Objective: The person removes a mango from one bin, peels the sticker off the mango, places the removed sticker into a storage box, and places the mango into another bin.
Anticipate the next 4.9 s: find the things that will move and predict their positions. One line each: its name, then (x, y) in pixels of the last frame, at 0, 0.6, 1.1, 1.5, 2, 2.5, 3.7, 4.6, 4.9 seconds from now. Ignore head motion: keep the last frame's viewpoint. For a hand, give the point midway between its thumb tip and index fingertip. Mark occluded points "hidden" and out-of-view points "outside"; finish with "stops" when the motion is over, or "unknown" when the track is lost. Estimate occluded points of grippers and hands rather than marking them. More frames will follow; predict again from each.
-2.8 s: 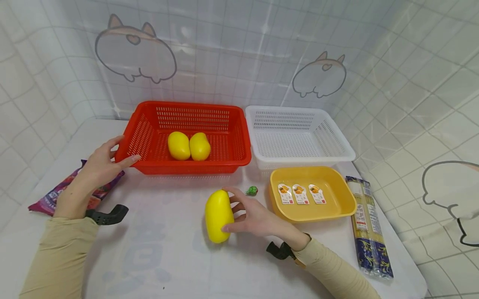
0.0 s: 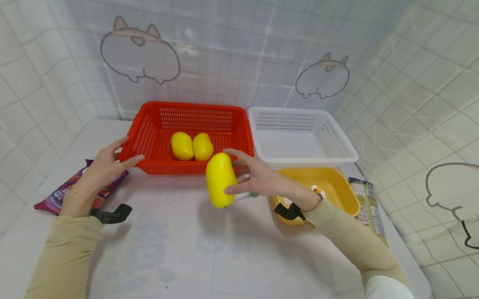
yellow mango: (221, 180) (218, 167) (221, 151) (220, 144) (219, 137) (217, 133) (211, 132) (220, 138) (220, 142)
right hand: (216, 171) (212, 157) (214, 142) (212, 134) (211, 127) (210, 123) (205, 123) (213, 130) (212, 134)

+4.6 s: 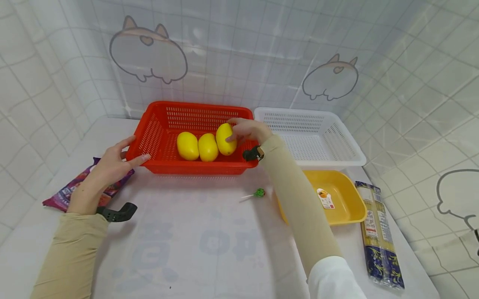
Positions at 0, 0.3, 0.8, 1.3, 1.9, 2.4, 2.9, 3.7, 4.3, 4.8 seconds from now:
right hand: (219, 130) (218, 134) (215, 137) (214, 137) (213, 138) (212, 139) (211, 138) (212, 134) (211, 124) (210, 120)

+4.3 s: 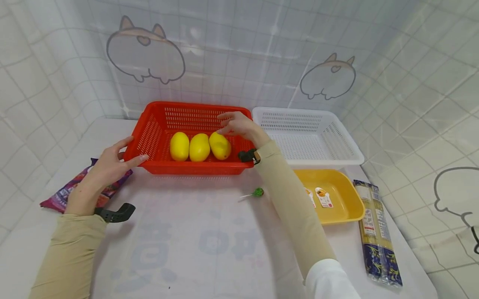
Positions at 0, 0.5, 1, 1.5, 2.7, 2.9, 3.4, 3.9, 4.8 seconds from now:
right hand: (210, 124) (208, 120) (208, 121) (203, 129) (229, 146) (238, 148) (254, 152) (266, 157) (275, 159)

